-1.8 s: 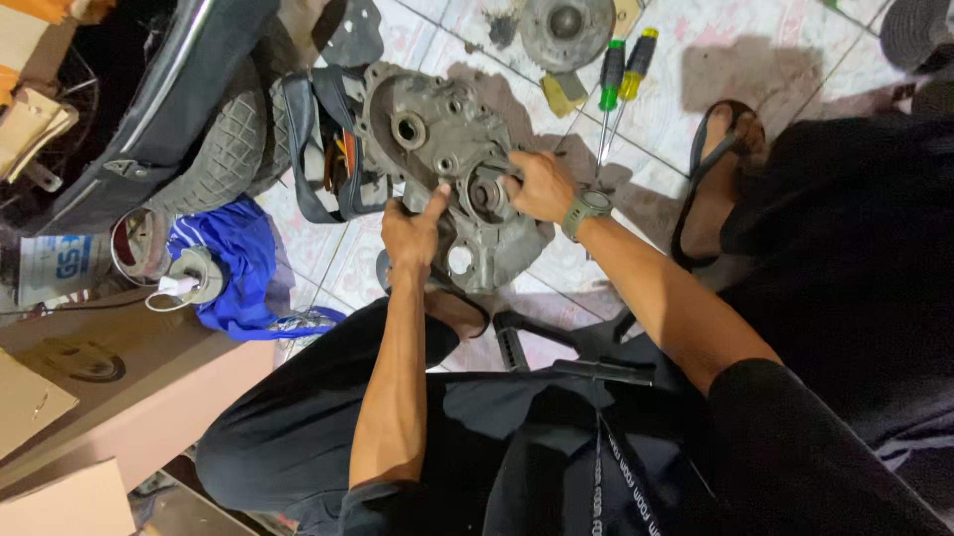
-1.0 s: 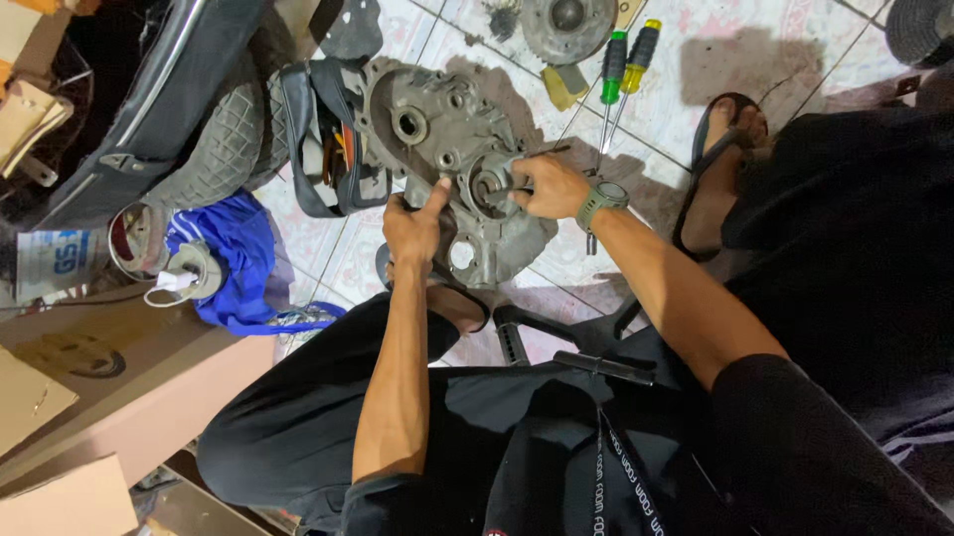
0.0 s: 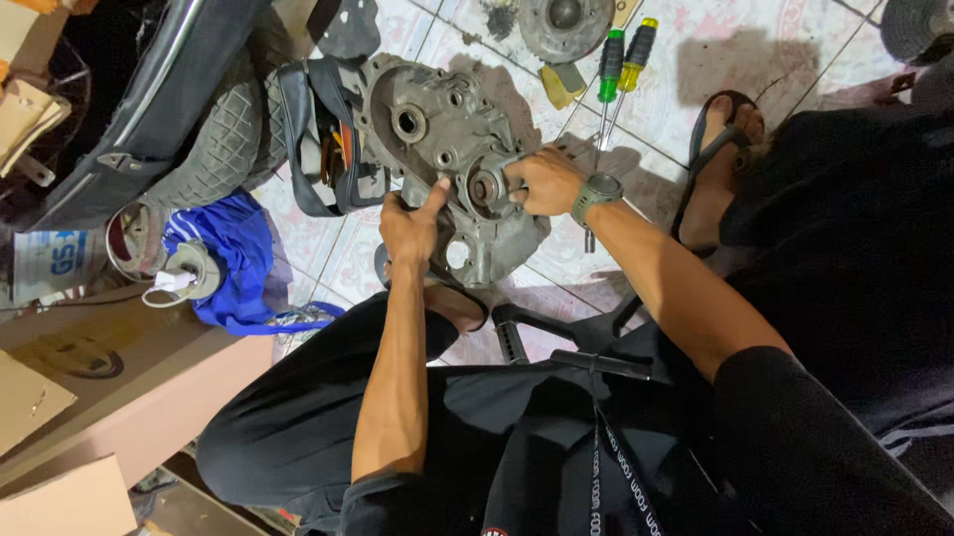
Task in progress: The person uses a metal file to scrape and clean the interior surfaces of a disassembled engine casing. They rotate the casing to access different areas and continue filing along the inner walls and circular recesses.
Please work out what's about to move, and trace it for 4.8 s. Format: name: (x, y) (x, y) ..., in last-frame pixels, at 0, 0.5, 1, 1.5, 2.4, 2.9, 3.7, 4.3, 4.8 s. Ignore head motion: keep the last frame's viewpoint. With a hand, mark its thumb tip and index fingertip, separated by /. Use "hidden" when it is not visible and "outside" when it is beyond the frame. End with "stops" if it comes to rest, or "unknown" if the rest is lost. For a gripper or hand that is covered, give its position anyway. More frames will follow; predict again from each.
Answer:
metal file: (513, 185) (513, 181) (518, 177) (543, 179) (551, 182) (535, 182) (519, 171) (517, 164) (545, 162)
left hand: (449, 181)/(418, 196) (453, 184)/(419, 195) (451, 180)/(417, 193) (452, 183)/(419, 190) (438, 186)/(408, 192) (436, 183)/(408, 192) (429, 179)/(398, 191) stops
right hand: (513, 196)/(517, 192) (512, 199)/(519, 195) (510, 194)/(515, 186) (543, 179)/(547, 176) (557, 182)/(560, 181) (535, 184)/(541, 185) (513, 174)/(522, 171) (514, 163)/(524, 166) (543, 170)/(559, 165)

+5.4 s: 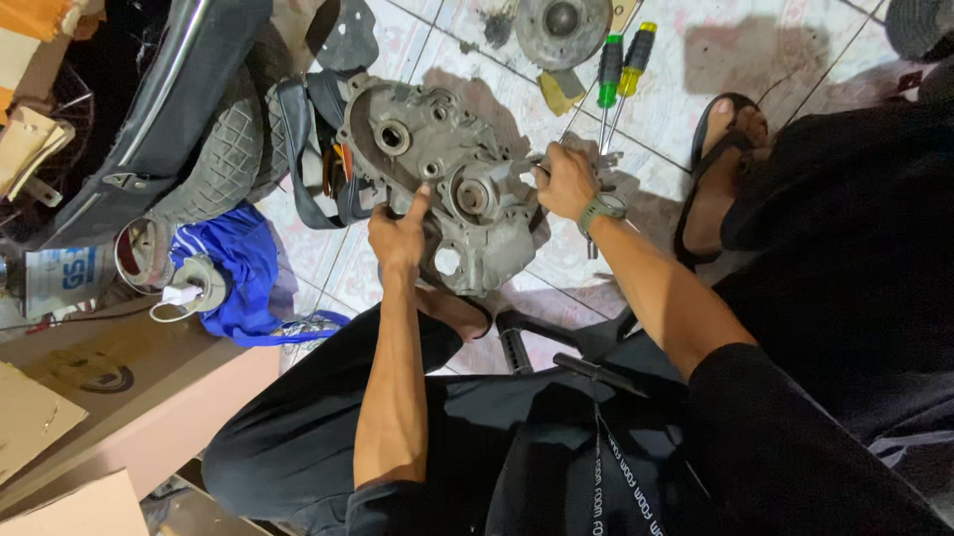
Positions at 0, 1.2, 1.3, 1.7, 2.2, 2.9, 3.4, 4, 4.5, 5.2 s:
metal file: (537, 164) (523, 167) (535, 169) (523, 178) (535, 176) (527, 186) (526, 183) (508, 186) (521, 177) (522, 225)
right hand: (535, 171)/(550, 169) (519, 177)/(525, 157) (537, 175)/(546, 171) (519, 184)/(530, 178) (532, 185)/(543, 178) (520, 194)/(528, 191) (521, 196)/(528, 192) (498, 199)/(506, 196) (517, 185)/(525, 183) (519, 229)/(533, 231)

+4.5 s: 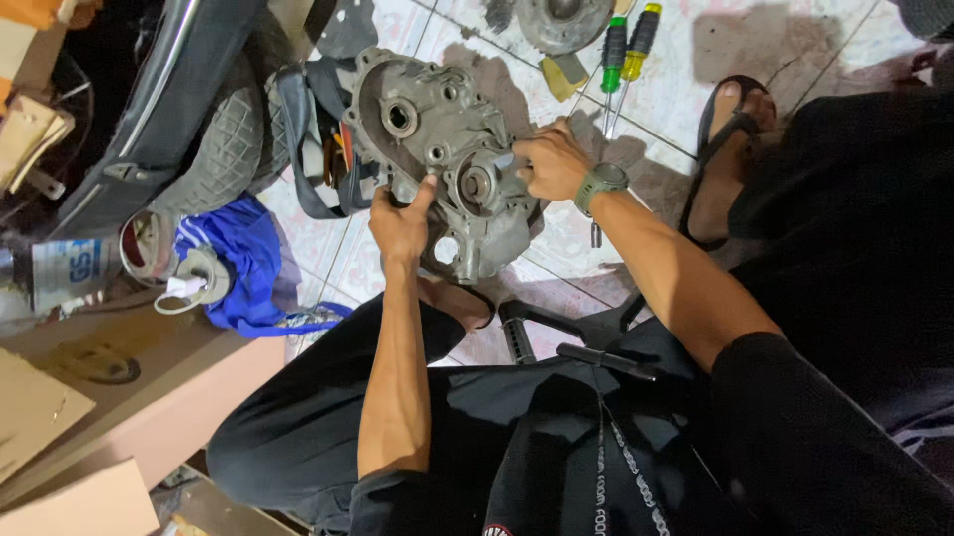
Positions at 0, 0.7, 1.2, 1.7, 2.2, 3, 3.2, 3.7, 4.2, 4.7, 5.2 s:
grey metal engine casing: (446, 159) (444, 152) (445, 147) (451, 143) (446, 136) (436, 120) (431, 115) (415, 118) (427, 126) (422, 118) (431, 116)
metal file: (523, 164) (524, 213) (530, 203) (535, 199) (529, 201) (527, 188) (515, 184) (515, 184) (518, 195) (494, 186) (495, 174)
left hand: (436, 178)/(404, 186) (430, 160)/(399, 176) (431, 155)/(396, 176) (435, 151)/(398, 169) (449, 157)/(409, 162) (438, 138)/(409, 137) (397, 117)/(398, 124) (387, 127)/(383, 126) (410, 128)/(408, 121) (401, 130)/(399, 118) (416, 133)/(422, 119)
right hand: (519, 172)/(527, 170) (521, 217)/(535, 219) (530, 213)/(541, 212) (536, 204)/(548, 208) (527, 209)/(539, 208) (524, 194)/(538, 196) (510, 192)/(521, 190) (514, 187)/(518, 185) (517, 191)/(527, 193) (487, 183)/(499, 188) (486, 167)/(499, 176)

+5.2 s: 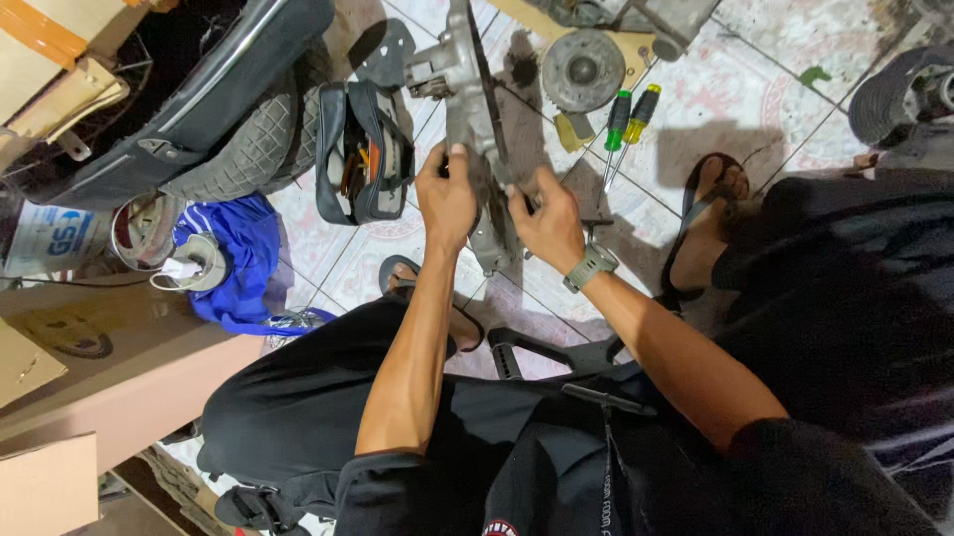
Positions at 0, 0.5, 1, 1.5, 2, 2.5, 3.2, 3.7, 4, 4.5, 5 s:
metal file: (522, 195) (516, 186) (511, 189) (511, 169) (510, 164) (510, 200) (508, 178) (530, 199) (524, 194) (526, 202) (537, 214)
left hand: (461, 148)/(465, 139) (456, 149)/(458, 142) (457, 147)/(439, 118) (452, 151)/(437, 119) (449, 150)/(436, 119) (444, 152)/(433, 120) (449, 151)/(443, 123) (447, 148)/(439, 117) stops
right hand: (515, 188)/(525, 198) (507, 181)/(524, 189) (506, 189)/(519, 195) (510, 177)/(525, 177) (517, 166)/(532, 179) (511, 208)/(525, 211) (511, 180)/(530, 187) (525, 206)/(533, 202) (521, 200)/(531, 197) (518, 203)/(533, 208) (537, 219)/(550, 219)

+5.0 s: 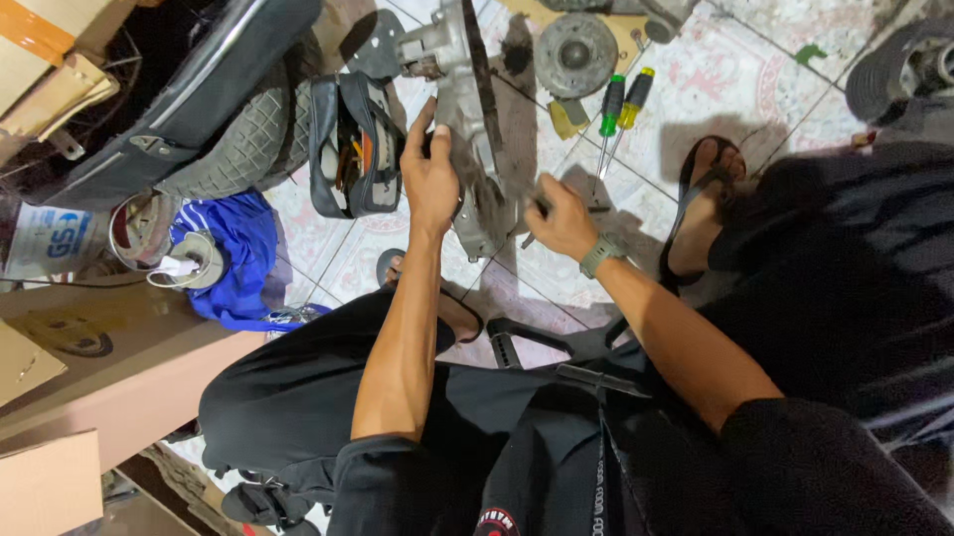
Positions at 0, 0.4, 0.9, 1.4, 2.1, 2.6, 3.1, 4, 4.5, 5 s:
metal file: (531, 199) (515, 199) (528, 209) (523, 214) (518, 212) (518, 210) (519, 207) (521, 194) (522, 193) (494, 172)
right hand: (531, 204)/(544, 205) (512, 197)/(520, 198) (526, 208)/(534, 208) (525, 216)/(535, 219) (519, 210)/(524, 214) (523, 218)/(531, 217) (523, 214)/(530, 214) (531, 204)/(536, 202) (529, 203)/(536, 202) (489, 176)/(490, 170)

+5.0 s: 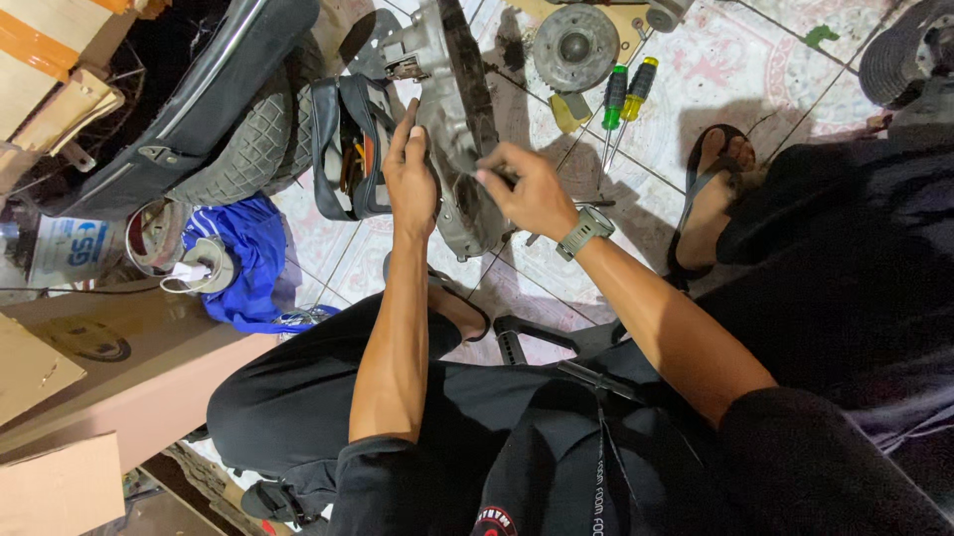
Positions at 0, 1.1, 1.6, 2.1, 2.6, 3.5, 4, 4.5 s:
grey metal engine casing: (455, 127) (469, 120) (474, 123) (475, 121) (468, 119) (472, 120) (469, 119) (464, 120)
metal file: (489, 170) (500, 173) (503, 155) (488, 181) (476, 181) (490, 177) (489, 166) (491, 160)
left hand: (417, 129)/(412, 99) (427, 129)/(428, 99) (435, 133)/(439, 102) (434, 131)/(438, 103) (426, 139)/(428, 111) (425, 129)/(430, 99) stops
right hand: (484, 174)/(484, 168) (492, 174)/(487, 172) (500, 156)/(497, 154) (482, 187)/(488, 183) (473, 190)/(477, 189) (484, 181)/(489, 182) (484, 172)/(491, 173) (492, 164)/(498, 167)

